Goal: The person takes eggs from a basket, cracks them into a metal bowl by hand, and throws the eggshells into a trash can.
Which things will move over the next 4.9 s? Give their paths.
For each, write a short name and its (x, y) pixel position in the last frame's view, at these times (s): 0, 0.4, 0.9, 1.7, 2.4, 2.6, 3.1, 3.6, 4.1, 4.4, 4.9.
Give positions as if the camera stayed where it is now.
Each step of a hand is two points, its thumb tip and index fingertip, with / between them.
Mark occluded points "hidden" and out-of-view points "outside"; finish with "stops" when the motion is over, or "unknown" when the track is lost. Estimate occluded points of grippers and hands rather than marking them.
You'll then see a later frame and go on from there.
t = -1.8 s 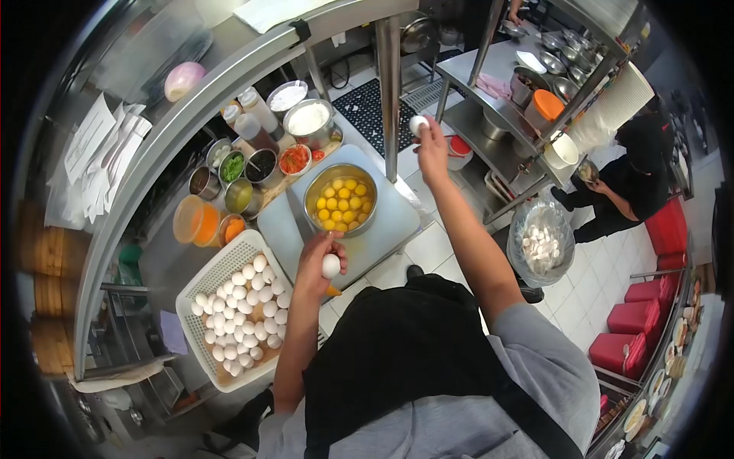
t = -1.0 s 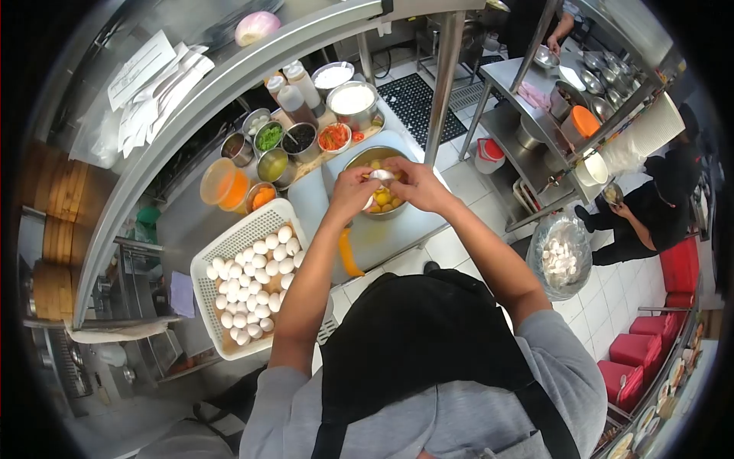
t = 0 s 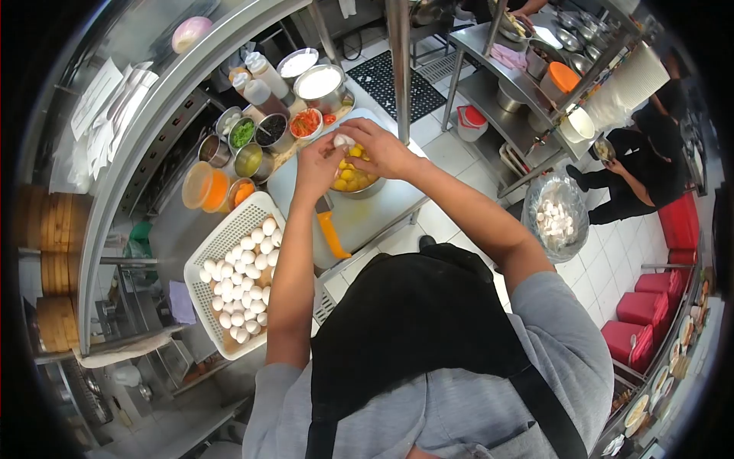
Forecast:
white egg: (343, 141) (548, 154) hidden hidden hidden hidden hidden hidden hidden hidden hidden
white egg: (335, 169) (333, 164) (412, 145) (388, 139) (356, 147) (347, 149) (469, 132) hidden hidden hidden hidden
white egg: hidden hidden hidden hidden hidden hidden hidden hidden (306, 211) (416, 119) (435, 96)
white egg: hidden hidden hidden hidden hidden hidden hidden hidden (305, 237) (336, 219) (340, 206)
left hand: (344, 146)/(338, 131) (328, 140)/(343, 134) (414, 146)/(406, 124) (368, 145)/(369, 124) (350, 145)/(341, 143) (342, 148)/(337, 136) (247, 202)/(232, 200) (233, 270)/(219, 267) (292, 205)/(313, 212) (336, 184)/(352, 189) (350, 176)/(357, 175)
right hand: (355, 153)/(341, 128) (545, 162)/(557, 144) (415, 157)/(417, 132) (398, 122)/(392, 122) (352, 162)/(347, 144) (363, 153)/(352, 139) (461, 137)/(465, 114) (479, 171)/(475, 156) (315, 216)/(299, 196) (425, 117)/(421, 104) (445, 89)/(435, 84)

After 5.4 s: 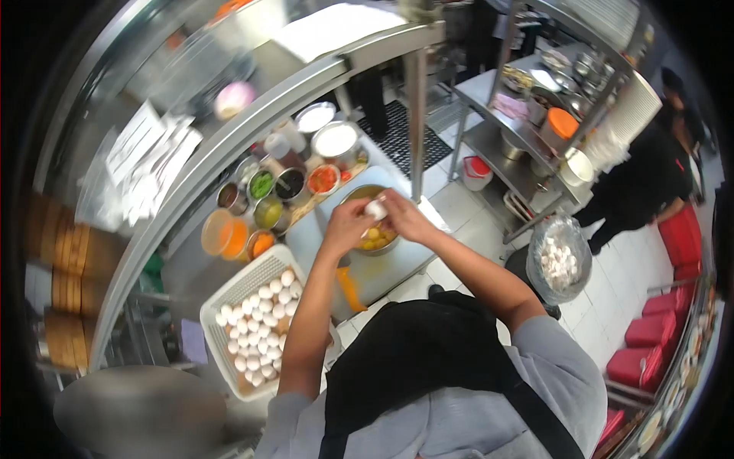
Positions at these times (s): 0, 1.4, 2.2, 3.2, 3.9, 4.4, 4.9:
white egg: (376, 209) (364, 195) hidden hidden hidden hidden hidden
white egg: hidden hidden (420, 227) (396, 198) (372, 213) (418, 187) hidden
left hand: (373, 210)/(375, 199) (358, 206)/(355, 192) (420, 218)/(427, 211) (387, 203)/(387, 183) (367, 217)/(360, 204) (306, 223)/(290, 213) (298, 294)/(288, 285)
right hand: (382, 195)/(377, 201) (377, 211)/(364, 192) (450, 245)/(455, 219) (403, 184)/(399, 189) (377, 218)/(362, 206) (415, 194)/(413, 172) (545, 235)/(558, 220)

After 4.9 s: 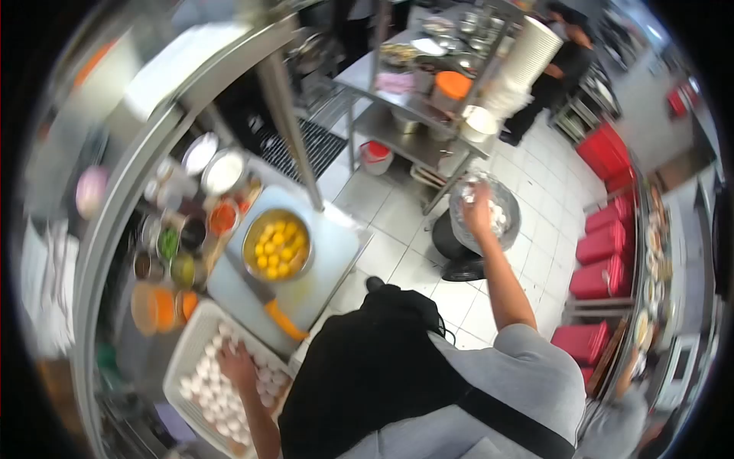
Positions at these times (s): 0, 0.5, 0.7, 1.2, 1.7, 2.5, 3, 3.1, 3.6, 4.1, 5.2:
white egg: hidden hidden (221, 356) (222, 345) (292, 259) (300, 215) (276, 242) (273, 242) (263, 240) (403, 179) hidden
white egg: hidden hidden hidden hidden (281, 296) (278, 270) (274, 267) (276, 267) (267, 267) (258, 266) (331, 161)
left hand: (240, 342)/(228, 336) (243, 343)/(228, 340) (226, 349)/(213, 346) (226, 339)/(216, 337) (273, 258)/(291, 264) (282, 237)/(269, 213) (276, 240)/(274, 234) (278, 240)/(272, 236) (270, 238)/(261, 231) (241, 241)/(257, 236) (273, 263)/(274, 253)
right hand: (462, 199)/(471, 181) (384, 234)/(381, 223) (373, 226)/(369, 213) (326, 266)/(317, 257) (307, 269)/(290, 245) (302, 208)/(298, 205) (284, 248)/(270, 232) (282, 249)/(271, 233) (279, 242)/(265, 227) (399, 185)/(405, 163) (339, 152)/(329, 150)

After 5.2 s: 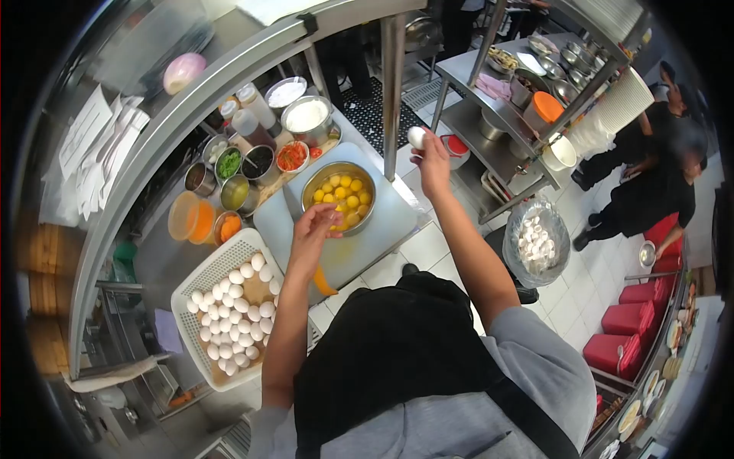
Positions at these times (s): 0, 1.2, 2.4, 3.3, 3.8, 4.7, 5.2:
white egg: (417, 137) (332, 192) (541, 219) hidden hidden hidden hidden
white egg: hidden hidden hidden hidden (238, 306) (266, 279) (422, 131)
white egg: hidden hidden hidden hidden hidden (233, 301) (246, 259)
left hand: (331, 212)/(335, 203) (338, 189)/(330, 182) (353, 211)/(355, 209) (457, 227)/(470, 215) (244, 305)/(227, 294) (230, 305)/(231, 290) (229, 240)/(247, 246)
right hand: (427, 131)/(419, 125) (342, 201)/(332, 182) (535, 217)/(544, 208) (508, 229)/(507, 227) (506, 203)/(503, 187) (270, 280)/(260, 272) (426, 126)/(422, 120)

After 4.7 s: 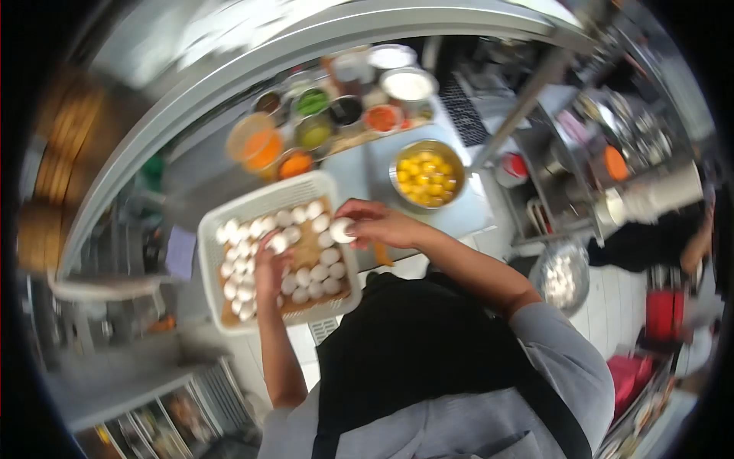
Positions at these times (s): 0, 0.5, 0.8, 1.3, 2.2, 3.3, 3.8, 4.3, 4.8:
white egg: (342, 229) (519, 144) (506, 162) (481, 188) (430, 177) hidden hidden hidden hidden
white egg: (278, 242) (323, 202) (409, 199) (460, 199) (420, 195) (470, 184) (529, 147) (480, 167) (439, 169)
left hand: (274, 245)/(278, 229) (310, 175)/(328, 188) (426, 180)/(431, 167) (482, 190)/(483, 177) (434, 178)/(431, 171) (476, 186)/(478, 159) (469, 169)/(466, 160) (472, 167)/(475, 146) (438, 167)/(429, 156)
right hand: (348, 231)/(336, 220) (525, 142)/(520, 135) (519, 155)/(503, 150) (509, 188)/(506, 190) (433, 186)/(436, 166) (544, 243)/(557, 227) (534, 147)/(535, 140) (493, 158)/(482, 156) (442, 180)/(437, 159)

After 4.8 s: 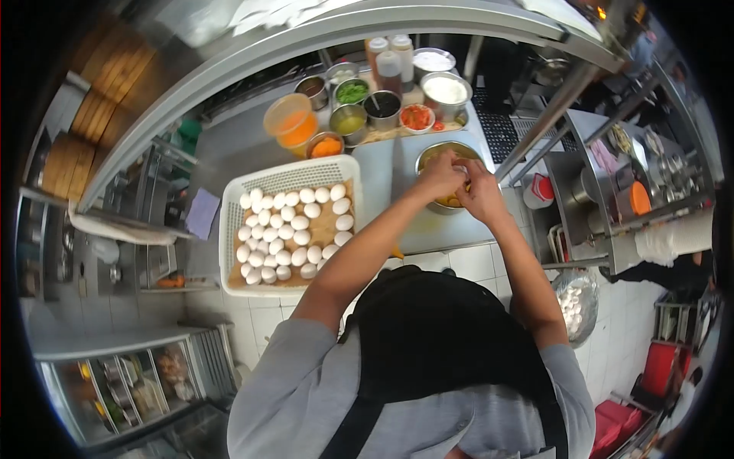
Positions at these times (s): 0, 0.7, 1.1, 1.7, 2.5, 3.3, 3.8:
white egg: (461, 171) (459, 159) (579, 245) hidden hidden hidden hidden
white egg: hidden hidden hidden hidden (375, 179) (545, 156) (492, 174)
white egg: hidden hidden hidden hidden (363, 199) (437, 192) (458, 183)
left hand: (460, 169)/(454, 158) (453, 159)/(456, 148) (342, 193)/(338, 180) (350, 190)/(345, 178) (373, 174)/(375, 168) (446, 170)/(449, 164) (486, 167)/(487, 153)
right hand: (462, 181)/(459, 160) (463, 168)/(460, 145) (583, 247)/(583, 236) (498, 256)/(499, 240) (430, 223)/(435, 193) (544, 156)/(547, 148) (506, 170)/(494, 166)

